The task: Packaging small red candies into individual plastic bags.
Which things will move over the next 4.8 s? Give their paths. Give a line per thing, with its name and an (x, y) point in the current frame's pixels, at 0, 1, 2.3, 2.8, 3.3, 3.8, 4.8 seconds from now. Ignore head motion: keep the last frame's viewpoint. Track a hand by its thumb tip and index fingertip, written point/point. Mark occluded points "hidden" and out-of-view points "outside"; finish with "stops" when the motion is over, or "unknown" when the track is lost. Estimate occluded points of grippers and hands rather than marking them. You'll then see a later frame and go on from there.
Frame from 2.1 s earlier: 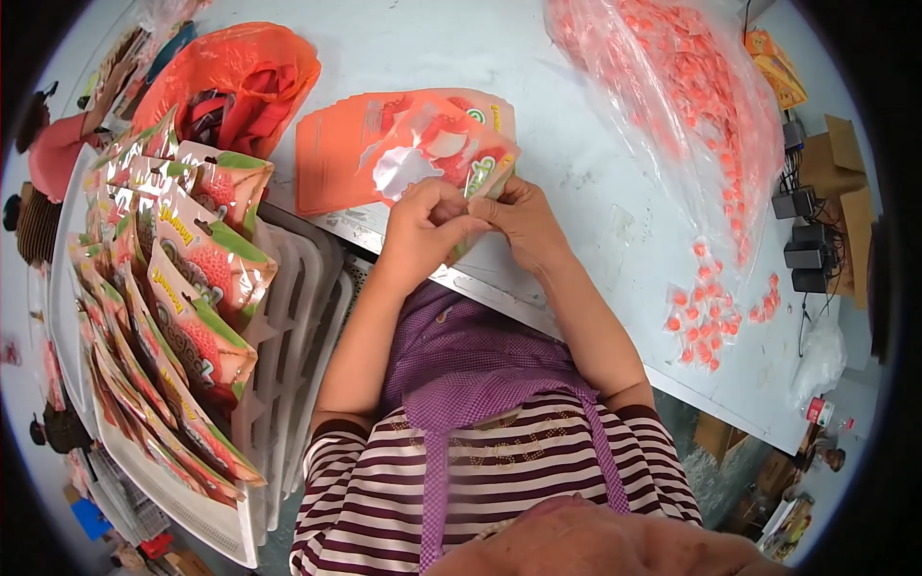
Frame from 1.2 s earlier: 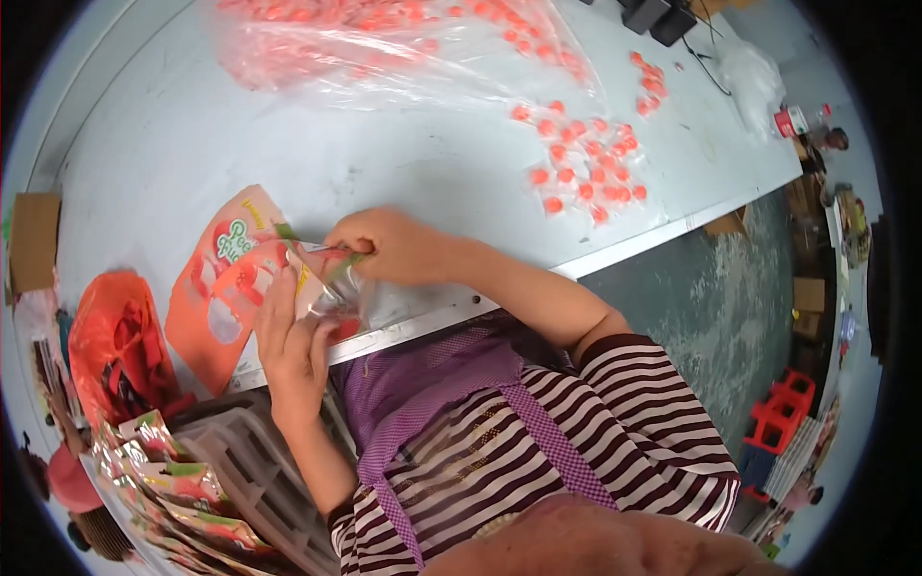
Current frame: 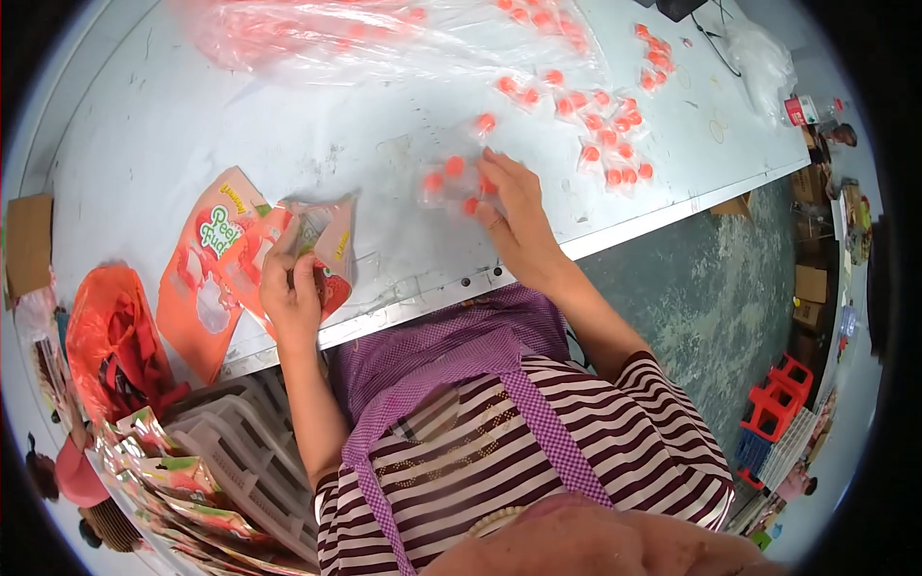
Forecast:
bunch of wrapped red candies: (464, 176) (461, 178) (410, 200) (408, 198) stops
right hand: (489, 204)/(490, 164) (494, 165)/(485, 120) (476, 185)/(464, 160) (448, 249)/(432, 225) (441, 251)/(418, 222) (435, 248)/(417, 216) (501, 154)/(505, 125)

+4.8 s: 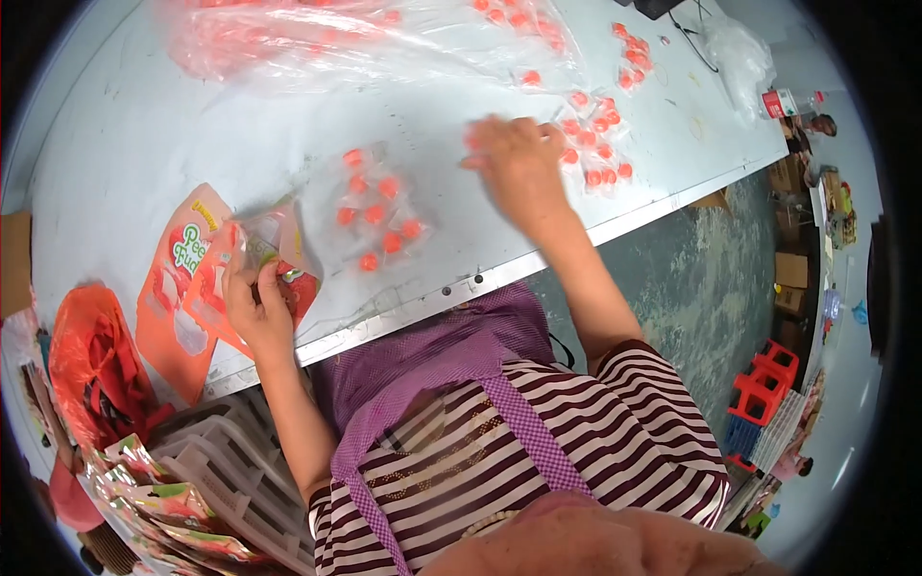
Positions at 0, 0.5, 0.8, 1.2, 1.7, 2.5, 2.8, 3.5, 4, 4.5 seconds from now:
orange printed candy pouch: (256, 274) (253, 272) (256, 272) (257, 267) (259, 269) (258, 272) (256, 270) (252, 275) (266, 259) (266, 236)
bunch of wrapped red candies: (375, 210) (375, 210) (375, 210) (392, 198) (398, 197) (398, 197) (398, 197) (377, 196) (387, 179) (314, 162)
left hand: (265, 265)/(261, 274) (263, 262)/(260, 270) (260, 267)/(260, 276) (264, 262)/(262, 273) (264, 264)/(263, 278) (266, 264)/(264, 275) (265, 263)/(264, 271) (278, 264)/(267, 261) (303, 241)/(298, 229) (317, 216)/(313, 200)
right hand: (479, 158)/(483, 129) (572, 161)/(568, 126) (500, 167)/(486, 145) (459, 182)/(446, 150) (516, 176)/(529, 140) (569, 155)/(596, 121) (519, 173)/(534, 128) (400, 206)/(379, 170) (388, 137)/(399, 132) (310, 125)/(310, 121)

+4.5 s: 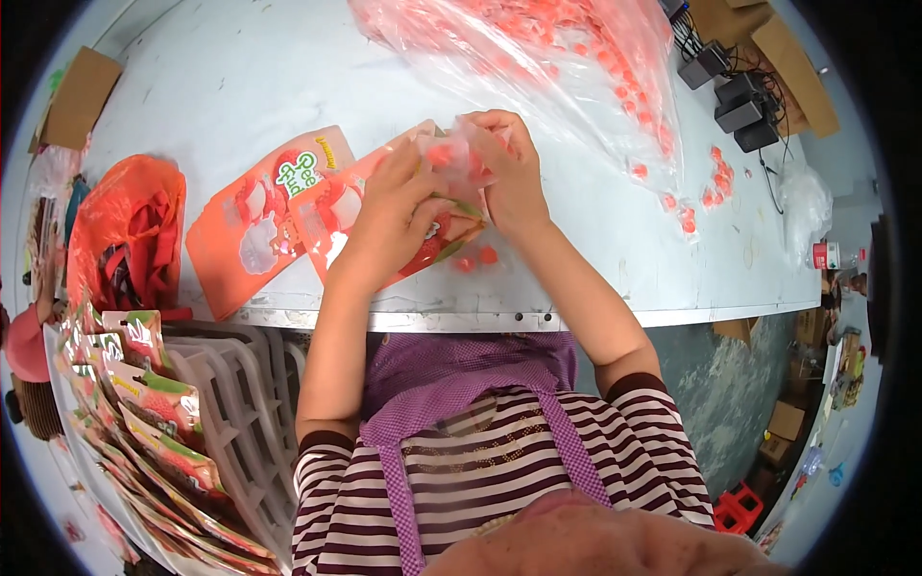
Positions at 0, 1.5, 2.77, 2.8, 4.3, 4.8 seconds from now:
orange printed candy pouch: (386, 202) (403, 208) (408, 208) (407, 211) (426, 226) (428, 222)
bunch of wrapped red candies: (464, 161) (445, 184) (423, 182) (425, 185) (446, 205) (438, 208)
left hand: (439, 207)/(443, 192) (419, 196)/(417, 191) (405, 210)/(407, 203) (408, 210)/(412, 203) (414, 215)/(415, 213) (405, 219)/(405, 215)
right hand: (475, 130)/(470, 126) (450, 247)/(447, 181) (469, 241)/(477, 228) (474, 229)/(484, 220) (561, 243)/(498, 205) (487, 261)/(482, 227)

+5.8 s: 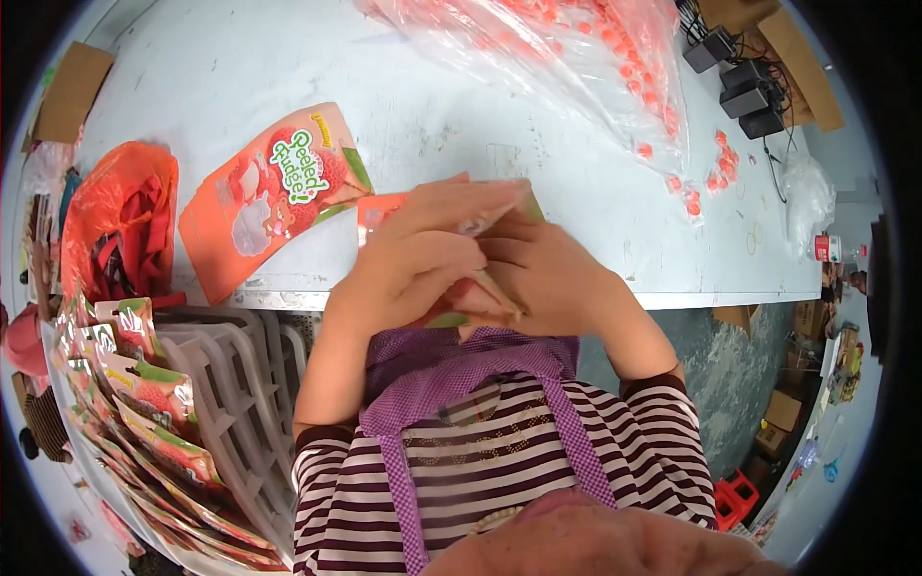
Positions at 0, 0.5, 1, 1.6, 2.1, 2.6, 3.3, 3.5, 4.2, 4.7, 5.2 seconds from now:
orange printed candy pouch: (458, 256) (463, 257) (471, 226) (465, 248) (456, 281) (454, 280) (451, 293) (438, 304) (380, 290) (391, 300) (375, 291)
bunch of wrapped red candies: (454, 241) (463, 277) (478, 252) hidden hidden hidden hidden hidden hidden hidden hidden
left hand: (474, 259)/(467, 258) (392, 258)/(394, 233) (411, 262)/(400, 250) (416, 264)/(400, 231) (448, 309)/(444, 280) (455, 313)/(447, 292) (434, 335)/(427, 310) (420, 345)/(417, 315) (359, 325)/(352, 287) (373, 333)/(364, 297) (338, 337)/(329, 294)
right hand: (474, 324)/(473, 286) (528, 238)/(521, 212) (536, 206)/(550, 201) (542, 201)/(552, 205) (523, 266)/(517, 265) (510, 285)/(509, 278) (526, 285)/(521, 278) (514, 298)/(508, 288) (790, 455)/(719, 489) (775, 508)/outside outside

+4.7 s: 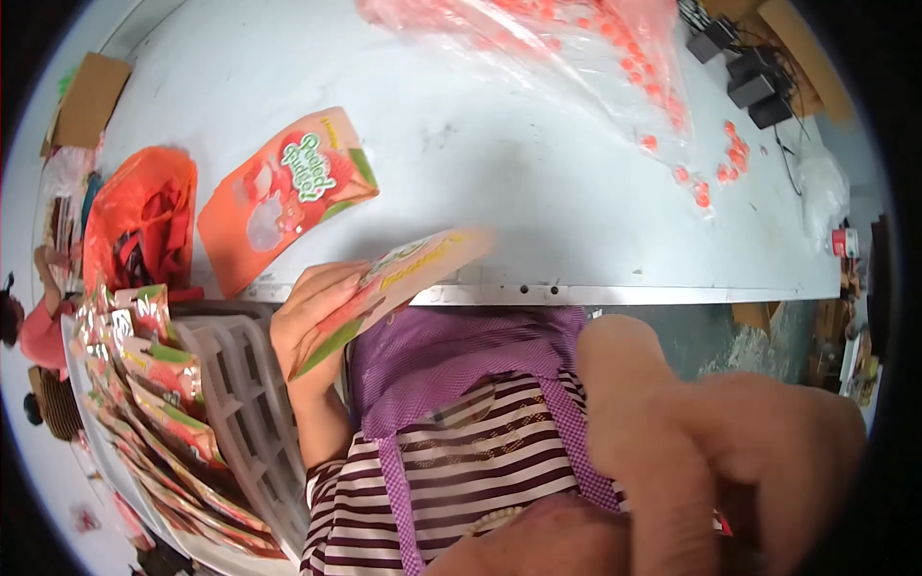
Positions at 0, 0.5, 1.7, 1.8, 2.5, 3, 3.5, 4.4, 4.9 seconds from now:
orange printed candy pouch: (386, 288) (373, 281) (329, 316) (245, 367) (210, 534) (212, 534) (212, 534) hidden hidden
orange printed candy pouch: (288, 194) (288, 194) (288, 194) (288, 194) (288, 194) (288, 194) (288, 194) (307, 180) (299, 171)
left hand: (366, 318)/(356, 282) (332, 320)/(326, 280) (281, 366)/(271, 329) (214, 448)/(193, 419) (232, 541)/(214, 546) (241, 565)/(241, 556) (370, 417)/(340, 370) (351, 203)/(350, 195) (359, 214)/(332, 196)
right hand: (766, 499)/outside outside (515, 142)/(509, 129) (513, 141)/(507, 127) (515, 138)/(508, 123) (512, 134)/(507, 119) (507, 151)/(502, 137) (375, 140)/(377, 167) (326, 203)/(348, 201)

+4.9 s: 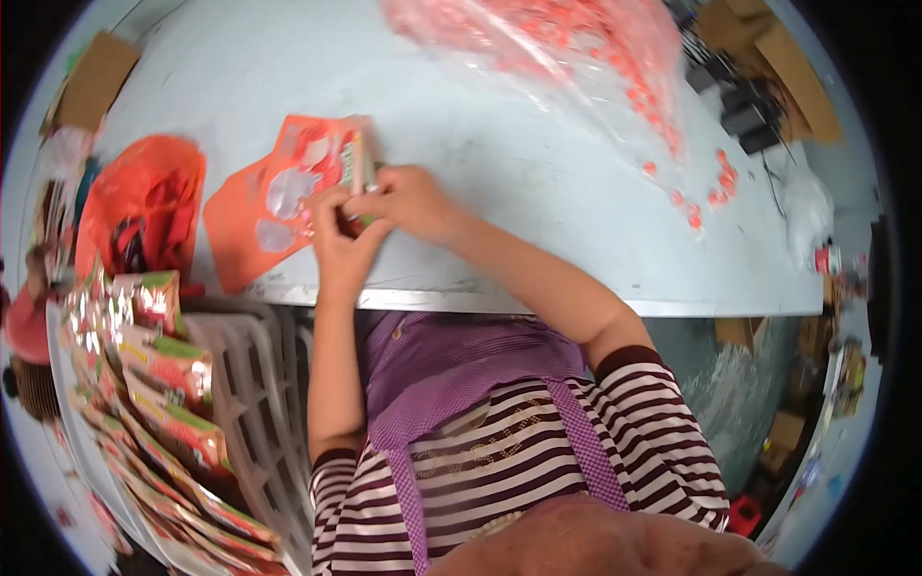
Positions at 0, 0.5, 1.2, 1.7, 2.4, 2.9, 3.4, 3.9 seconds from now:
orange printed candy pouch: (317, 173) (351, 184) (419, 196) (419, 206) (423, 213) (423, 212) (422, 212) (401, 201)
large clear plastic bag of candies: (562, 40) (562, 40) (562, 40) (562, 40) (529, 12) (509, 15) (521, 20) (529, 51)
handful of wrapped red candies: hidden hidden hidden hidden hidden outside (603, 50) (592, 157)
left hand: (379, 221)/(354, 200) (357, 220)/(352, 216) (439, 246)/(447, 231) (429, 218)/(427, 211) (449, 233)/(440, 224) (456, 251)/(452, 238) (458, 248)/(452, 238) (429, 211)/(423, 205)
right hand: (349, 206)/(368, 207) (401, 211)/(414, 209) (488, 228)/(511, 220) (509, 209)/(503, 216) (550, 44)/(557, 28) (536, 1)/outside (585, 64)/(588, 43) (580, 167)/(576, 143)

